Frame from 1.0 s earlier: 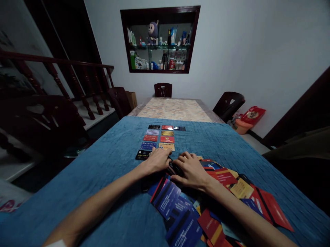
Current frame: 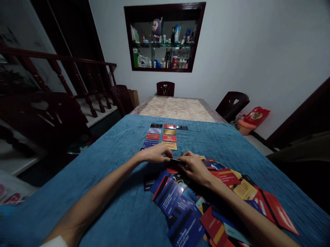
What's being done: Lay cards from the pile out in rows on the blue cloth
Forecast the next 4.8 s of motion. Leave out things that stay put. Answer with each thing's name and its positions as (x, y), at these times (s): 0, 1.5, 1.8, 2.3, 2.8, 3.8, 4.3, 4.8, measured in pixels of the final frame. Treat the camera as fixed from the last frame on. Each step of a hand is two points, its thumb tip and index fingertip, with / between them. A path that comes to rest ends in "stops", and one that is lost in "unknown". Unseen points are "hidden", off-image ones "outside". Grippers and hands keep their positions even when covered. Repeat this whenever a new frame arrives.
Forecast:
black card with light lettering: (175, 161) (173, 158) (173, 157) (173, 155) (174, 151) (163, 135) (158, 124) (156, 122)
left hand: (168, 160)/(173, 163) (163, 157)/(171, 157) (163, 156)/(172, 154) (165, 153)/(171, 151) (165, 152)/(173, 146) (158, 142)/(162, 133) (153, 130)/(155, 123) (152, 127)/(154, 123)
right hand: (180, 164)/(175, 163) (181, 164)/(176, 153) (181, 163)/(176, 152) (185, 158)/(179, 150) (186, 155)/(182, 147) (172, 143)/(170, 134) (164, 130)/(163, 123) (163, 127)/(160, 121)

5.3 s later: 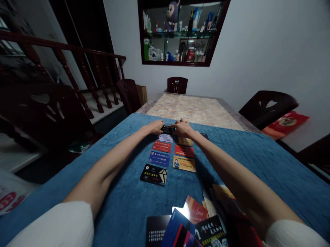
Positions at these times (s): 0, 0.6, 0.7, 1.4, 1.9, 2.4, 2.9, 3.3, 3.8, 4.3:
gold VIP card: (224, 193) (224, 193) (224, 193) (224, 193) (224, 193) (224, 193) (224, 193) (224, 193) (224, 187) (217, 184)
left hand: (161, 132)/(163, 129) (160, 133)/(162, 131) (159, 132)/(162, 132) (158, 132)/(163, 131) (159, 130)/(163, 128) (166, 138)/(169, 136) (183, 160)/(187, 160) (208, 184)/(214, 185) (211, 197)/(216, 200) (215, 191)/(210, 190)
right hand: (173, 133)/(169, 128) (172, 134)/(169, 129) (172, 134)/(169, 130) (173, 134)/(169, 130) (178, 133)/(177, 132) (188, 142)/(187, 143) (207, 162)/(204, 162) (226, 177)/(220, 175) (229, 187)/(224, 186) (224, 188)/(218, 182)

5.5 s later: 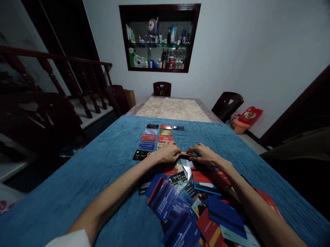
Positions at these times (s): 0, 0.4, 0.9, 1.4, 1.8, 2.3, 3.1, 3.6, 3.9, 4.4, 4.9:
gold VIP card: (186, 154) (186, 151) (187, 151) (187, 152) (183, 142) (181, 140) (173, 141) (168, 144) (167, 145) stops
left hand: (179, 155)/(179, 157) (177, 149)/(178, 154) (177, 147)/(181, 150) (176, 149)/(181, 151) (172, 138)/(178, 139) (170, 137)/(177, 136) (164, 145)/(169, 135) (160, 148)/(165, 139) (159, 147)/(162, 142) (159, 150)/(161, 146) (159, 151)/(160, 148)

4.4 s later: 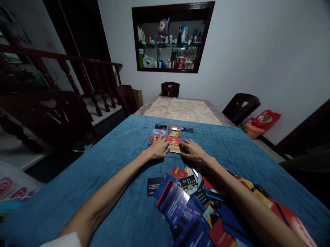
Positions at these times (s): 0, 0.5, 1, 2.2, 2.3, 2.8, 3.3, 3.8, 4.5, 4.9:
blue card with white text: (173, 200) (173, 200) (173, 200) (173, 200) (173, 200) (173, 200) (171, 196) (169, 193) (169, 188) (170, 181)
left hand: (167, 151)/(169, 147) (167, 151)/(168, 149) (167, 151)/(170, 149) (170, 159)/(172, 155) (171, 166)/(172, 162) (176, 217)/(171, 191) (168, 200)/(167, 186) (167, 201)/(172, 188) (165, 201)/(168, 193) (162, 184)/(165, 187)
right hand: (181, 153)/(179, 148) (181, 153)/(180, 151) (181, 152)/(179, 151) (183, 159)/(179, 158) (182, 163)/(179, 163) (178, 181)/(176, 183) (178, 190)/(170, 185) (183, 196)/(170, 183) (181, 194)/(173, 190) (177, 180)/(177, 185)

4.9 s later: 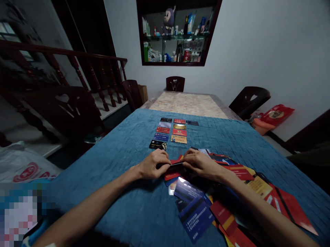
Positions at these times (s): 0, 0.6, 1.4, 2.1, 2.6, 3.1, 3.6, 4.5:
blue card with white text: (176, 165) (176, 163) (179, 157) (174, 162) (174, 161) (173, 160) (173, 157) (168, 144)
left hand: (169, 166)/(172, 170) (168, 163)/(170, 168) (169, 161)/(173, 163) (172, 163)/(172, 164) (165, 161)/(169, 158) (164, 162)/(170, 155) (163, 159)/(171, 151) (159, 148)/(166, 137)
right hand: (182, 164)/(182, 169) (185, 164)/(180, 163) (186, 152)/(182, 152) (179, 160)/(176, 160) (183, 160)/(177, 156) (182, 160)/(176, 154) (183, 162)/(177, 151) (176, 150)/(172, 138)

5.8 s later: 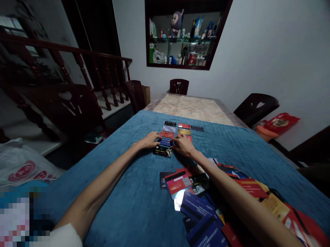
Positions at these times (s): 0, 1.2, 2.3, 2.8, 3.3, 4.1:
red card with black stripe: (178, 182) (178, 182) (178, 184) (179, 184) (178, 183) (178, 170)
left hand: (159, 143)/(162, 141) (162, 141)/(163, 141) (175, 179)/(174, 175) (177, 196)/(174, 183) (176, 195)/(174, 183) (169, 167)/(171, 171)
right hand: (171, 147)/(170, 142) (172, 146)/(170, 140) (187, 173)/(182, 170) (189, 186)/(181, 180) (190, 189)/(179, 179) (188, 171)/(181, 170)

